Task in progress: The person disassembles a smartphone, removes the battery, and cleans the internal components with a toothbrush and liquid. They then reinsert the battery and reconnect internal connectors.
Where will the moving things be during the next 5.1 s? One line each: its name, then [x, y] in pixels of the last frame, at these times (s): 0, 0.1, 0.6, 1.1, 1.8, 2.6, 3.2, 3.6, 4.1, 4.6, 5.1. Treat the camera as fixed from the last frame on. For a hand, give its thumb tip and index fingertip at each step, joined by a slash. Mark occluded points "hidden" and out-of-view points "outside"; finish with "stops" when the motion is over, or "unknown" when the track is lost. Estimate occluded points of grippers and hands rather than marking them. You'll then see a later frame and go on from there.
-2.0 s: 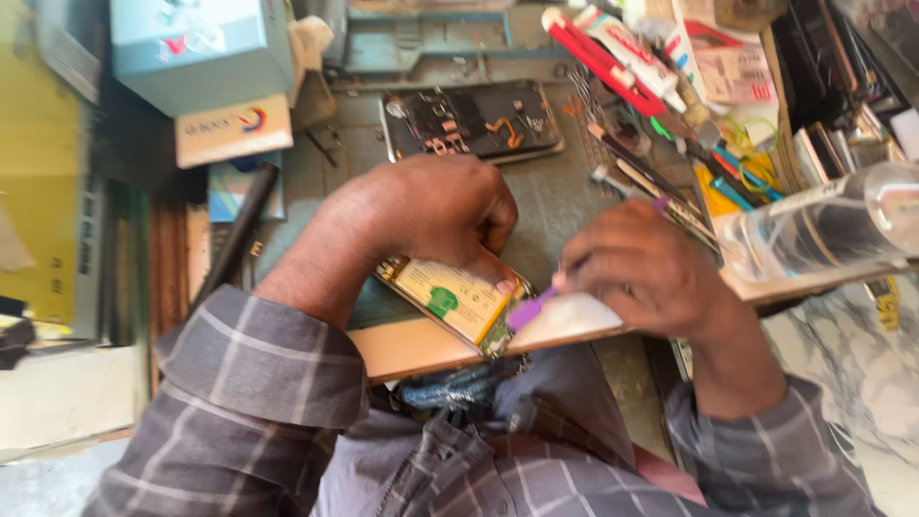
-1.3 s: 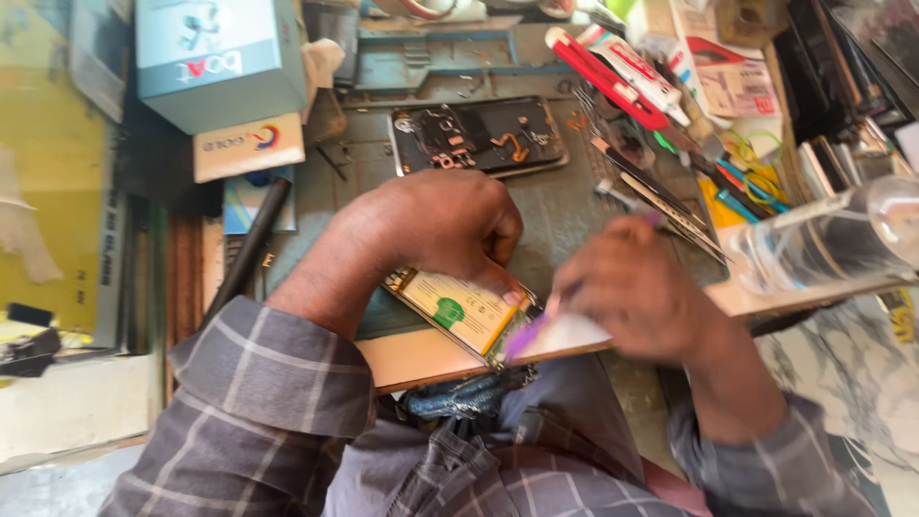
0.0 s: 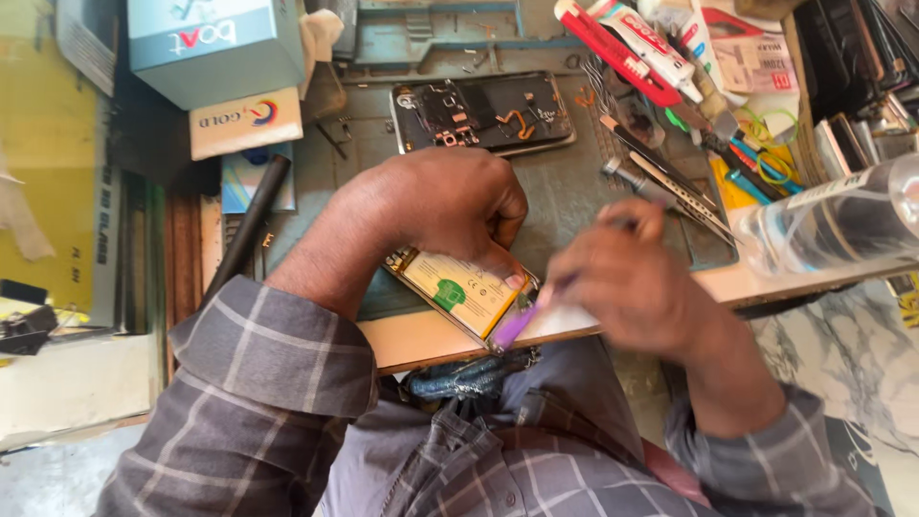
purple toothbrush: [567, 279] [575, 271] [574, 295] [575, 297] [580, 290] [578, 269] [579, 291] [588, 260] [582, 268] [573, 281] [573, 279]
right hand: [581, 293]/[572, 305] [584, 293]/[572, 304] [569, 315]/[554, 326] [574, 316]/[555, 324] [588, 309]/[569, 317] [575, 294]/[558, 300] [584, 309]/[566, 317] [584, 281]/[565, 289] [582, 293]/[568, 301] [589, 294]/[578, 305] [585, 296]/[568, 305]

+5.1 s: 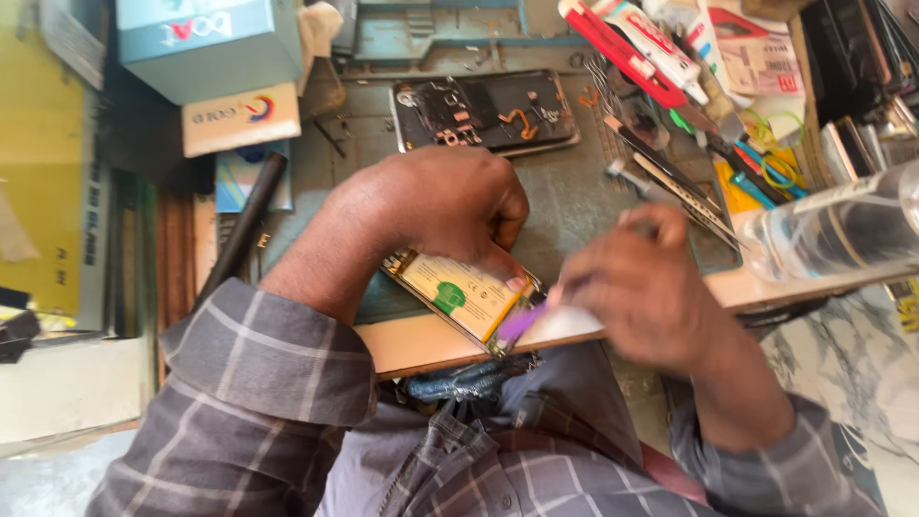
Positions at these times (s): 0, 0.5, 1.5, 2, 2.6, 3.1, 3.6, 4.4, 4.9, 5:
opened smartphone with exposed battery: [452, 284] [451, 283] [454, 285] [455, 284] [461, 282] [472, 265] [466, 272] stops
purple toothbrush: [574, 279] [575, 283] [582, 294] [633, 265] [681, 254] [675, 280] [629, 297] [708, 282] [638, 288] [624, 307]
left hand: [512, 289]/[481, 253] [512, 286]/[483, 249] [513, 288]/[484, 255] [511, 289]/[483, 249] [531, 289]/[498, 251] [557, 273]/[469, 236] [547, 292]/[462, 231] [559, 286]/[476, 237] stops
right hand: [586, 296]/[569, 306] [591, 299]/[579, 311] [580, 305]/[560, 320] [614, 281]/[616, 288] [647, 259]/[667, 243] [640, 308]/[622, 270] [593, 331]/[607, 307] [660, 289]/[679, 266] [606, 313]/[618, 307] [588, 329]/[608, 310]

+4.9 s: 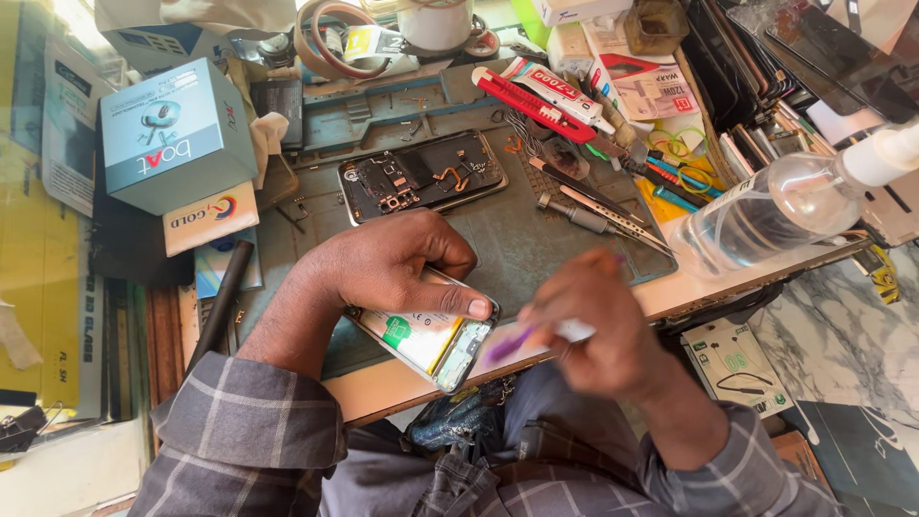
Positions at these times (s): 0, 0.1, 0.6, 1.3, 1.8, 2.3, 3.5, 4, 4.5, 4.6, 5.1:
opened smartphone with exposed battery: [414, 322] [411, 322] [413, 321] [415, 314] [412, 309] [412, 309] [410, 310] [409, 297] [406, 304] [417, 304] [421, 293]
purple toothbrush: [554, 309] [545, 328] [576, 272] [575, 305] [568, 308] [567, 308] [548, 256] stops
clear plastic spray bottle: [787, 210] [787, 210] [787, 210] [787, 210] [787, 210] [787, 210] [787, 210] [772, 206] [699, 313] [638, 345] [553, 357]
left hand: [481, 317]/[414, 293] [481, 318]/[412, 292] [480, 315]/[412, 292] [487, 303]/[412, 288] [485, 302]/[413, 288] [483, 302]/[415, 293] [484, 300]/[423, 292] [475, 284]/[403, 268] [479, 288]/[416, 282] [490, 282]/[435, 282] [497, 250]/[432, 275]
right hand: [530, 336]/[543, 329] [518, 353]/[534, 333] [540, 283]/[560, 267] [528, 327]/[552, 304] [517, 339]/[543, 313] [518, 336]/[541, 318] [530, 265]/[523, 240] [734, 195]/outside [742, 321]/[892, 175] [680, 359]/[743, 189] [501, 388]/[542, 275]

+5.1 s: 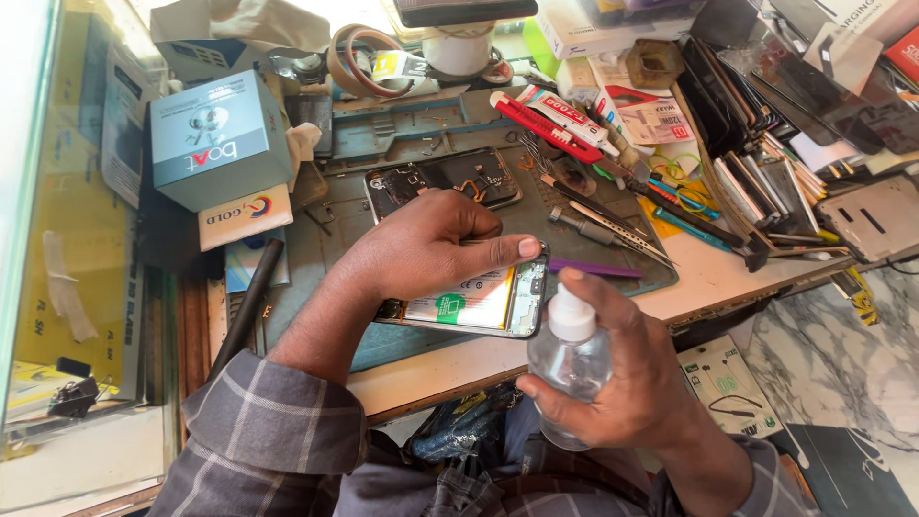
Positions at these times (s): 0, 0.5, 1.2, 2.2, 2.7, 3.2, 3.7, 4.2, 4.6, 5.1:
opened smartphone with exposed battery: [457, 292] [456, 295] [449, 299] [435, 309] [438, 308] [432, 317] stops
purple toothbrush: [577, 267] [577, 267] [577, 267] [582, 268] [562, 382] [588, 314] [582, 313] [561, 339] [576, 323] [565, 315]
clear plastic spray bottle: [572, 362] [565, 358] [673, 313] [786, 240] stops
left hand: [532, 252]/[464, 277] [530, 258]/[455, 279] [520, 279]/[464, 275] [508, 305]/[443, 290] [514, 303]/[447, 283] [508, 307]/[432, 289] [506, 309]/[434, 290] [509, 317]/[438, 293] [514, 311]/[440, 293] [506, 319]/[453, 292]
right hand: [528, 385]/[574, 276] [521, 376]/[564, 275] [638, 319]/[747, 219] [573, 271]/[564, 247] [560, 376]/[562, 367] [562, 325]/[570, 318] [558, 322]/[569, 308] [554, 323]/[562, 312] [560, 322]/[569, 311] [543, 329]/[547, 321]

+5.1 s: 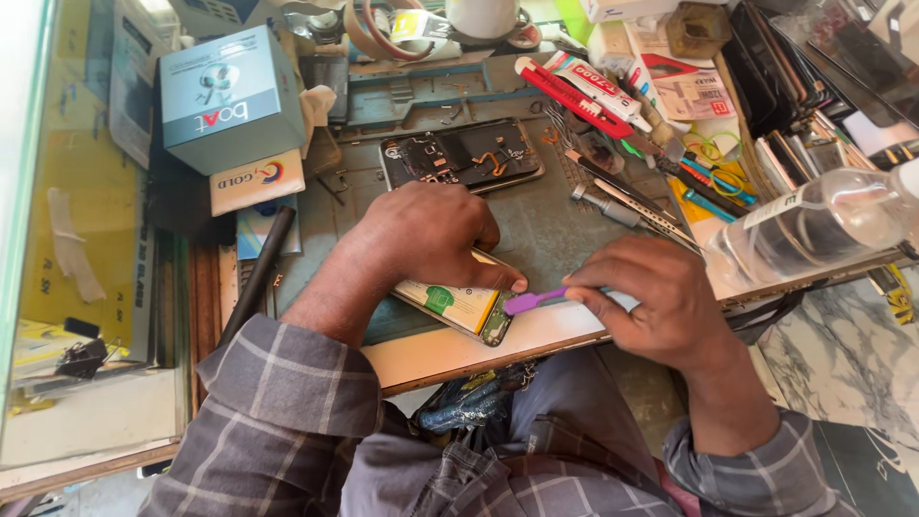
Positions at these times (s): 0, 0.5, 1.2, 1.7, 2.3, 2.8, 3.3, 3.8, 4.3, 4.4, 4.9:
purple toothbrush: [583, 290] [572, 289] [547, 318] [593, 286] [593, 295] [595, 285] [599, 284] [595, 289] [591, 295] [596, 287] [602, 275]
left hand: [519, 293]/[465, 263] [512, 295]/[463, 263] [504, 302]/[453, 267] [519, 283]/[446, 264] [520, 281]/[449, 259] [522, 279]/[451, 261] [524, 275]/[454, 260] [521, 276]/[453, 256] [522, 277]/[451, 254] [520, 276]/[451, 255] [523, 276]/[455, 260]
right hand: [557, 303]/[562, 295] [559, 306]/[562, 294] [557, 315]/[557, 303] [574, 297]/[592, 285] [573, 304]/[588, 290] [576, 292]/[594, 284] [577, 292]/[602, 285] [577, 293]/[601, 285] [575, 300]/[603, 293] [573, 300]/[600, 295] [574, 286]/[602, 286]

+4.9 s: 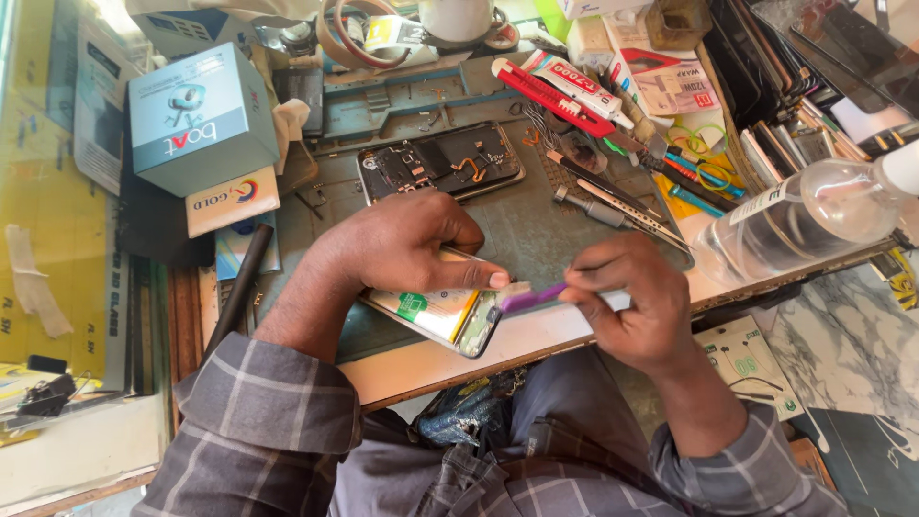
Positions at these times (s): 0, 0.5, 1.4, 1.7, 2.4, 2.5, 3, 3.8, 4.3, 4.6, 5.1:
opened smartphone with exposed battery: [425, 296] [428, 297] [427, 305] [428, 305] [440, 278] [443, 267] [447, 271] [447, 271] [459, 272] [457, 263] [428, 168]
purple toothbrush: [577, 286] [560, 295] [545, 324] [528, 335] [597, 170] [587, 164] hidden hidden hidden [558, 188] [558, 188]
left hand: [500, 288]/[434, 274] [501, 289]/[428, 273] [502, 304]/[434, 282] [499, 303]/[429, 278] [516, 260]/[458, 246] [512, 245]/[442, 246] [480, 187]/[456, 215] [458, 215]/[451, 221] [466, 258]/[478, 224] [466, 239]/[470, 208] [408, 156]/[368, 74]
right hand: [553, 296]/[580, 296] [546, 307]/[570, 302] [536, 323]/[556, 314] [535, 324]/[550, 321] [611, 179]/[602, 158] [606, 170]/[588, 151] [506, 137]/[506, 125] [486, 153]/[474, 141] [478, 148]/[481, 131] [483, 153]/[481, 138] [477, 73]/[467, 59]

